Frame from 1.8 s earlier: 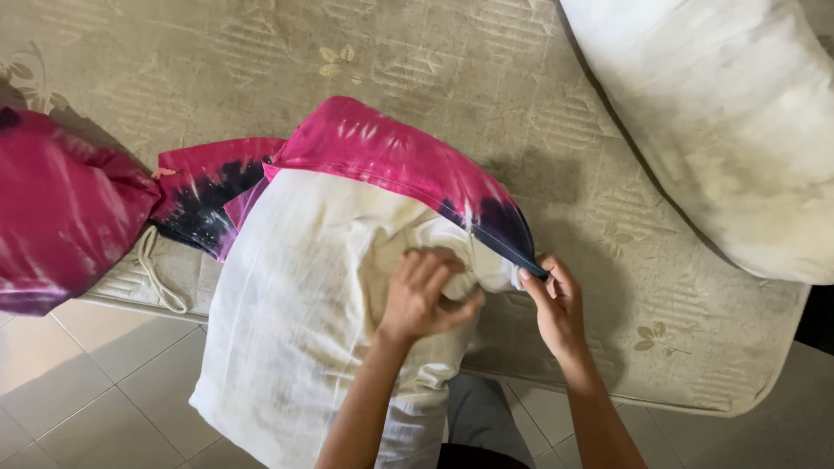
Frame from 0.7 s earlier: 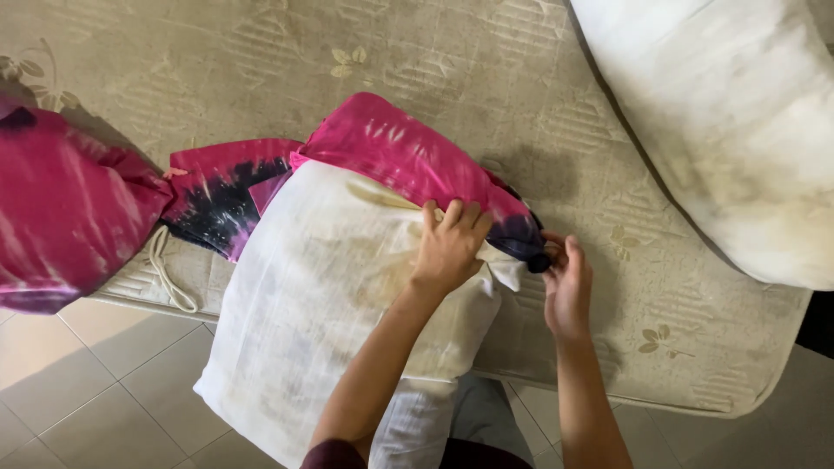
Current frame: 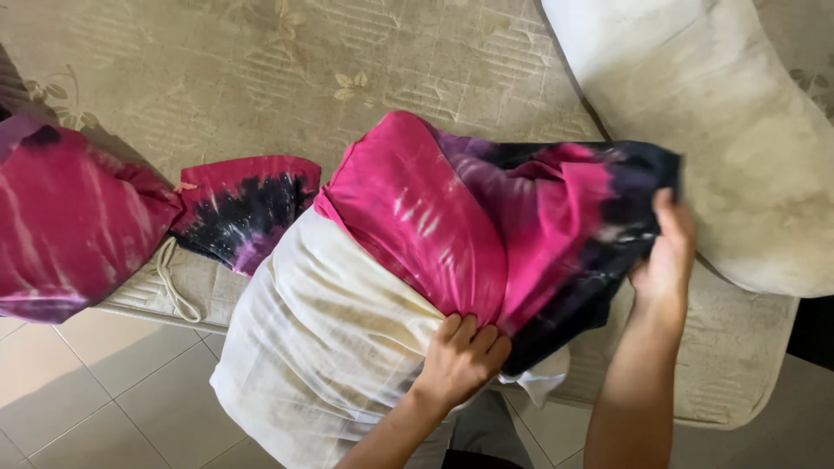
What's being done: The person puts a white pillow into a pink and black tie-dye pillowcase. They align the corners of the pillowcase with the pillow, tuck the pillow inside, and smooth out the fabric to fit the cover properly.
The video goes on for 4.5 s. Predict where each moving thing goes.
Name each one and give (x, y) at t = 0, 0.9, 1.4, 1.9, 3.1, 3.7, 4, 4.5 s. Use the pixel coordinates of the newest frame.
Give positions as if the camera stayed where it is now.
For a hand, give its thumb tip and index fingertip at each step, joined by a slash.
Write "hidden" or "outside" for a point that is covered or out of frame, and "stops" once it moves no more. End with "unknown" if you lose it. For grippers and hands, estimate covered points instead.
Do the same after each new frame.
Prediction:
white rectangular pillow: (358, 326) (364, 305) (380, 294) (390, 302) (523, 318) (523, 335) (515, 307) (571, 312)
pink and black tie-dye pillowcase: (502, 234) (506, 171) (516, 145) (510, 150) (480, 137) (459, 139) (425, 115) (441, 237)
left hand: (500, 335)/(496, 337) (498, 273)/(495, 268) (488, 251)/(458, 202) (313, 271)/(286, 295) (377, 224)/(355, 219) (382, 135)/(386, 133) (327, 104)/(334, 82) (346, 418)/(394, 345)
right hand: (654, 201)/(639, 192) (598, 198)/(635, 158) (648, 212)/(636, 218) (506, 307)/(492, 311) (566, 220)/(577, 221) (522, 286)/(530, 269) (546, 225)/(569, 199) (462, 209)/(481, 183)

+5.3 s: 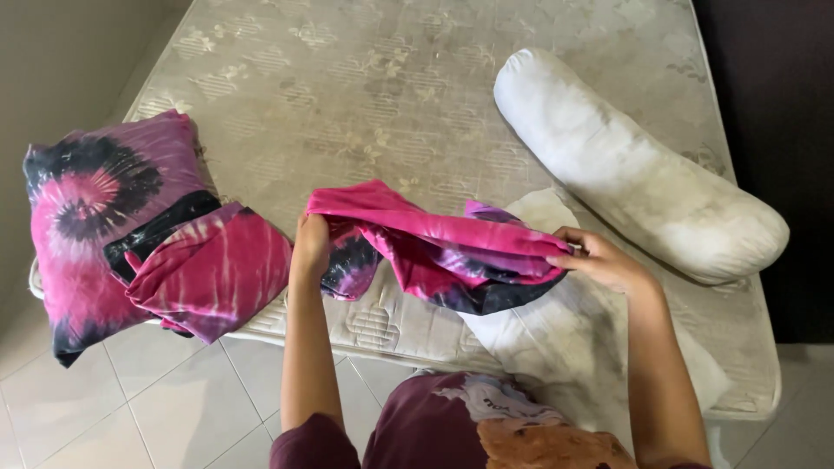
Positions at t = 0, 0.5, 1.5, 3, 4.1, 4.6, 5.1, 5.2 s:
pink and black tie-dye pillowcase: (443, 248) (436, 241) (488, 278) (439, 233) (463, 222) (465, 245) (464, 254) (453, 188)
left hand: (321, 204)/(338, 205) (284, 204)/(301, 199) (332, 266)/(339, 279) (524, 247)/(521, 238) (351, 266)/(346, 257) (326, 293)/(344, 306) (365, 252)/(374, 251) (333, 193)/(342, 187)
right hand: (553, 257)/(554, 244) (560, 251)/(545, 218) (655, 275)/(619, 247) (542, 250)/(546, 244) (623, 183)/(617, 183) (646, 241)/(634, 229) (570, 193)/(564, 195) (592, 115)/(579, 100)

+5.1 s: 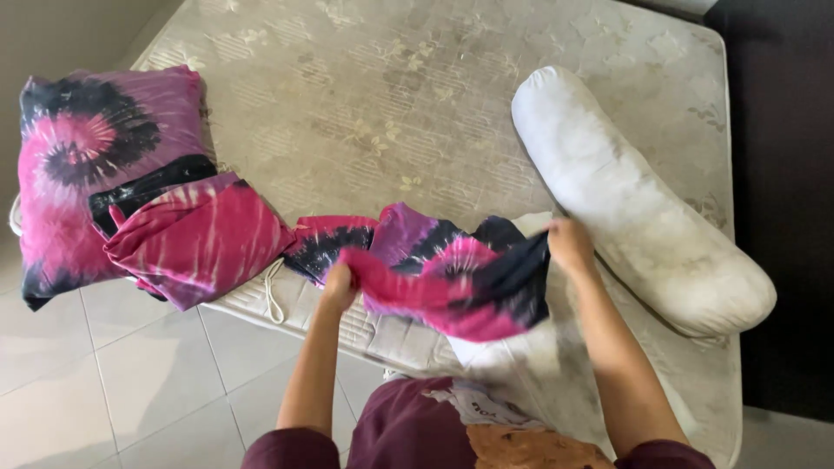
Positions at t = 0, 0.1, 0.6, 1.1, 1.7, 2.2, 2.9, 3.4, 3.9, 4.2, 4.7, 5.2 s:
white rectangular pillow: (547, 352) (547, 352) (547, 352) (547, 352) (533, 309) (526, 327) (524, 320) (522, 324) (525, 329) (525, 324) (533, 316) (525, 304)
pink and black tie-dye pillowcase: (450, 271) (449, 205) (411, 201) (425, 240) (408, 208) (395, 216) (407, 200) (404, 203) (402, 210) (401, 213) (398, 220) (396, 213)
left hand: (350, 257)/(359, 258) (326, 196)/(336, 192) (288, 270)/(301, 265) (487, 343)/(475, 308) (398, 243)/(402, 247) (473, 219)/(457, 225) (500, 219)/(501, 218) (503, 220)/(504, 216) (475, 254)/(470, 253) (465, 270)/(453, 264) (435, 275)/(427, 268) (374, 253)/(382, 261)
right hand: (562, 233)/(555, 234) (595, 164)/(584, 147) (606, 190)/(594, 168) (546, 294)/(532, 279) (531, 217)/(572, 220) (507, 283)/(497, 274) (489, 237)/(496, 226) (496, 230)/(498, 235) (505, 240)/(504, 239) (503, 241)/(500, 232) (421, 340)/(415, 295) (411, 326)/(414, 304)

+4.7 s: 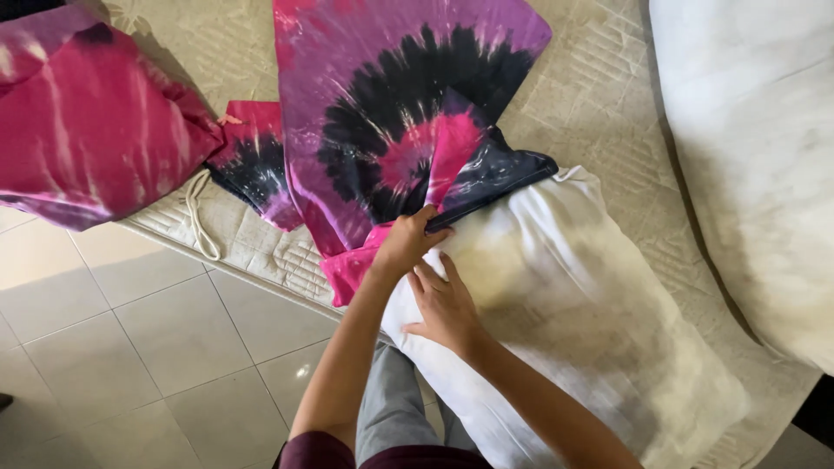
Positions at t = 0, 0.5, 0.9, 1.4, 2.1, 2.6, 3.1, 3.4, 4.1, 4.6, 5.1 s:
white rectangular pillow: (567, 326) (560, 310) (560, 318) (574, 323) (546, 338) (549, 355) (567, 333) (562, 326) (577, 306) (589, 301) (521, 292)
pink and black tie-dye pillowcase: (404, 137) (400, 127) (394, 132) (403, 134) (392, 132) (395, 119) (405, 156) (408, 151) (452, 126) (464, 113) (420, 112)
left hand: (445, 232)/(436, 218) (361, 190)/(372, 200) (330, 208)/(326, 205) (502, 230)/(512, 212) (475, 223)/(456, 213) (516, 154)/(511, 156) (497, 255)/(484, 214) (431, 260)/(422, 265) (403, 249)/(388, 235) (405, 249)/(407, 234) (394, 252)/(398, 261)
right hand: (410, 326)/(411, 267) (400, 308)/(408, 280) (424, 316)/(416, 293) (411, 310)/(415, 297) (533, 224)/(565, 202) (508, 260)/(510, 244) (450, 337)/(492, 269) (452, 274)/(481, 252) (507, 269)/(550, 235) (488, 267)/(494, 260) (499, 255)/(519, 242)

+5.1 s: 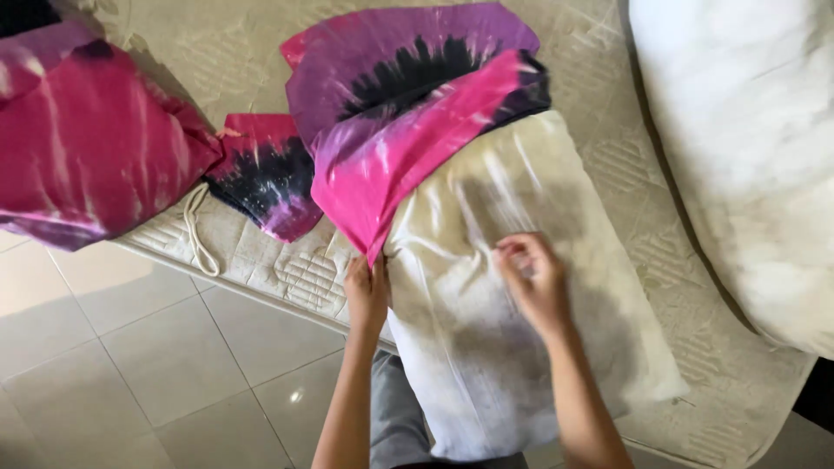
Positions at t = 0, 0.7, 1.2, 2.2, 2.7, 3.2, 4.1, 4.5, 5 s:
white rectangular pillow: (515, 287) (467, 299) (486, 287) (502, 324) (566, 270) (486, 274) (501, 293) (492, 297) (493, 298)
pink and black tie-dye pillowcase: (404, 111) (421, 109) (430, 104) (485, 163) (523, 87) (465, 100) (458, 144) (459, 149) (466, 162)
left hand: (385, 254)/(390, 263) (359, 205)/(353, 211) (388, 239)/(385, 249) (466, 300)/(460, 288) (438, 246)/(430, 219) (381, 234)/(380, 217) (367, 284)/(372, 254) (404, 317)/(380, 291) (437, 280)/(410, 264)
right hand: (491, 251)/(510, 237) (534, 300)/(533, 334) (535, 148)/(535, 136) (559, 273)/(553, 260) (619, 296)/(598, 295) (400, 333)/(414, 330) (459, 270)/(456, 247) (523, 225)/(516, 214) (537, 258)/(537, 237)

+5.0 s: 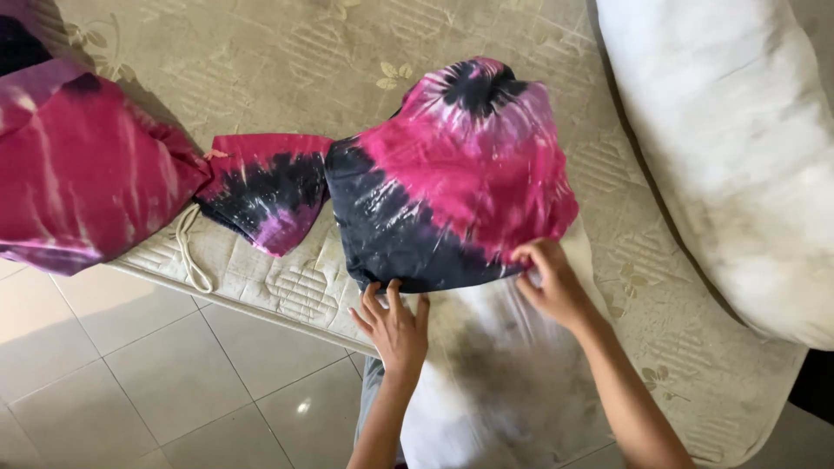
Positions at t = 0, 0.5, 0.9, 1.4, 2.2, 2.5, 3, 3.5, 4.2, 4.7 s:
white rectangular pillow: (482, 313) (486, 312) (460, 321) (485, 336) (495, 363) (489, 357) (505, 354) (489, 333) (491, 326) (423, 324)
pink and black tie-dye pillowcase: (450, 182) (448, 166) (452, 189) (497, 205) (481, 215) (491, 214) (508, 205) (477, 204) (472, 191) (471, 195)
left hand: (427, 296)/(401, 282) (494, 223)/(499, 199) (549, 282)/(539, 281) (410, 283)/(413, 258) (483, 359)/(471, 341) (369, 223)/(362, 226) (409, 247)/(424, 253) (386, 290)/(392, 294) (386, 244)/(354, 243) (342, 200)/(329, 200)
right hand: (523, 272)/(521, 251) (554, 259)/(549, 270) (548, 330)/(586, 308) (556, 324)/(560, 322) (500, 275)/(497, 272) (507, 318)/(502, 313) (440, 266)/(437, 262) (511, 254)/(512, 243) (594, 245)/(614, 226) (518, 323)/(512, 328)

